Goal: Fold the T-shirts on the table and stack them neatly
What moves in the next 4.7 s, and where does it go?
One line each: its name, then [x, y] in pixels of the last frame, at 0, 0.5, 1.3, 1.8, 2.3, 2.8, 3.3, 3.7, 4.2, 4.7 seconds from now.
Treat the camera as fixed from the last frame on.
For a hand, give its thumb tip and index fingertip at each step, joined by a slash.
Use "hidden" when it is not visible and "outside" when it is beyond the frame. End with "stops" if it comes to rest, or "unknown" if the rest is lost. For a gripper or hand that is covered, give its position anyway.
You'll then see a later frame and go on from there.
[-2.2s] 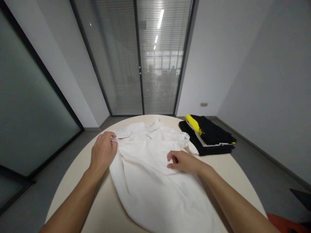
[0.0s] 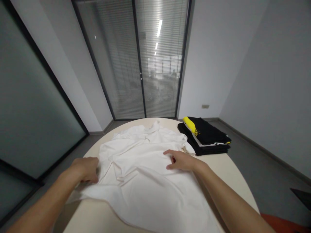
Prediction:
white T-shirt: [150, 175] [147, 174] [144, 177] [140, 178] [140, 177] [139, 179] [139, 177] [141, 173] [139, 165] [140, 164]
left hand: [95, 178]/[95, 174] [125, 155]/[127, 150] [125, 157]/[125, 149] [121, 153]/[118, 152] [137, 147]/[139, 144] [134, 161]/[135, 150] [148, 149]/[146, 143] [148, 153]/[146, 145] [126, 143]/[121, 139] [129, 147]/[126, 141]
right hand: [168, 169]/[164, 155] [167, 164]/[166, 154] [159, 163]/[156, 154] [158, 187]/[151, 166] [158, 202]/[151, 176] [152, 163]/[152, 150] [151, 184]/[150, 165] [157, 154]/[156, 148] [171, 134]/[170, 132] [168, 134]/[172, 135]

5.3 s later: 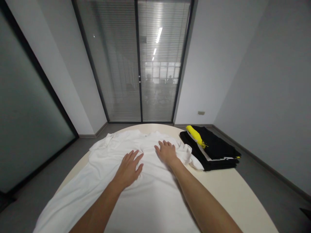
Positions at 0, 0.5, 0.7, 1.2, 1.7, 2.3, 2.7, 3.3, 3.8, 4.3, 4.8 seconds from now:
white T-shirt: [135, 180] [132, 176] [132, 175] [132, 180] [133, 185] [133, 187] [131, 181] [133, 173] [133, 173] [131, 184] [129, 194]
left hand: [141, 164]/[143, 154] [138, 158]/[138, 150] [138, 158]/[136, 149] [137, 156]/[134, 147] [136, 158]/[133, 149] [140, 167]/[135, 156] [133, 152]/[133, 143] [132, 140]/[130, 135] [131, 144]/[130, 141] [133, 153]/[134, 149] outside/[186, 219]
right hand: [156, 145]/[159, 141] [148, 140]/[155, 134] [149, 139]/[151, 135] [149, 138]/[152, 136] [154, 150]/[159, 143] [155, 155]/[161, 147] [154, 152]/[160, 145] [152, 147]/[157, 140] [160, 140]/[158, 140] [170, 145]/[167, 145] [164, 159]/[164, 151]

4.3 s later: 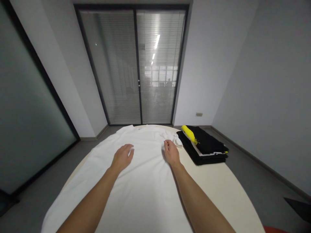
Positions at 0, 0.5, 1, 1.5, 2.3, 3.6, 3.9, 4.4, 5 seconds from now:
white T-shirt: [131, 177] [129, 185] [130, 187] [130, 187] [131, 183] [132, 176] stops
left hand: [133, 150]/[134, 147] outside/[178, 202] outside outside [151, 157]/[149, 149] [152, 157]/[150, 149] unknown
right hand: [166, 142]/[164, 143] [161, 156]/[161, 149] [161, 158]/[161, 151] [161, 168]/[162, 156] [167, 145]/[170, 142] [177, 137]/[177, 137] [174, 136]/[178, 135] [171, 142]/[177, 141] [177, 138]/[175, 134]

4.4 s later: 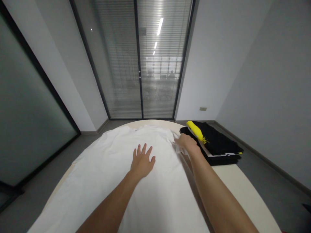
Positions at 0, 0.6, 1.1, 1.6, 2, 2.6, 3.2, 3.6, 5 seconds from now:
right hand: [175, 140]/[181, 139] [181, 135]/[179, 131] [169, 129]/[169, 122] [166, 146]/[166, 142] [162, 147]/[165, 148] [156, 140]/[156, 141] [172, 140]/[174, 143] [172, 144]/[173, 143] [173, 138]/[171, 139]

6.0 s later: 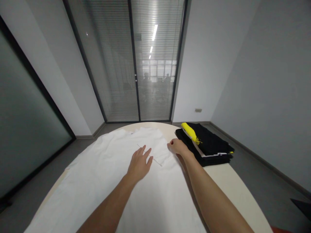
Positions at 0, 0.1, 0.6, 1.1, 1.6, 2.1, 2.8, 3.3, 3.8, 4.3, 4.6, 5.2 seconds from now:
left hand: [151, 157]/[150, 150] [151, 157]/[151, 150] [152, 158]/[149, 149] [151, 158]/[148, 148] [151, 158]/[148, 148] [151, 158]/[147, 148] [150, 158]/[148, 149] [149, 158]/[145, 148] [152, 157]/[154, 158] [153, 160]/[157, 162] [152, 157]/[156, 157] [147, 157]/[149, 149]
right hand: [169, 144]/[169, 145] [167, 143]/[167, 140] [159, 146]/[159, 140] [154, 137]/[157, 135] [153, 133]/[157, 128] [166, 137]/[169, 140] [167, 146]/[170, 145] [165, 147]/[170, 151] [168, 142]/[170, 149] [169, 142]/[171, 150] [168, 143]/[170, 150] [168, 147]/[171, 150]

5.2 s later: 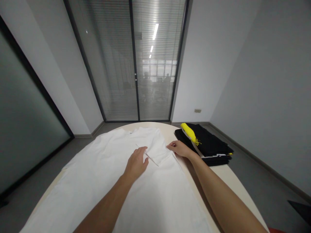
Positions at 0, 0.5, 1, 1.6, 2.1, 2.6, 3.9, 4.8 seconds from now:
white T-shirt: [125, 179] [125, 178] [125, 178] [125, 178] [125, 178] [126, 179] [121, 181] [116, 182]
left hand: [146, 157]/[148, 149] [140, 155]/[143, 152] [140, 154]/[143, 151] [140, 153]/[143, 151] [144, 154]/[144, 147] [145, 157]/[142, 149] [145, 156]/[143, 148] [137, 155]/[140, 147]
right hand: [167, 147]/[170, 150] [167, 149]/[170, 149] [166, 149]/[169, 148] [167, 146]/[170, 149] [160, 150]/[161, 141] [167, 146]/[170, 148] [155, 166]/[154, 157] [143, 161]/[146, 161]

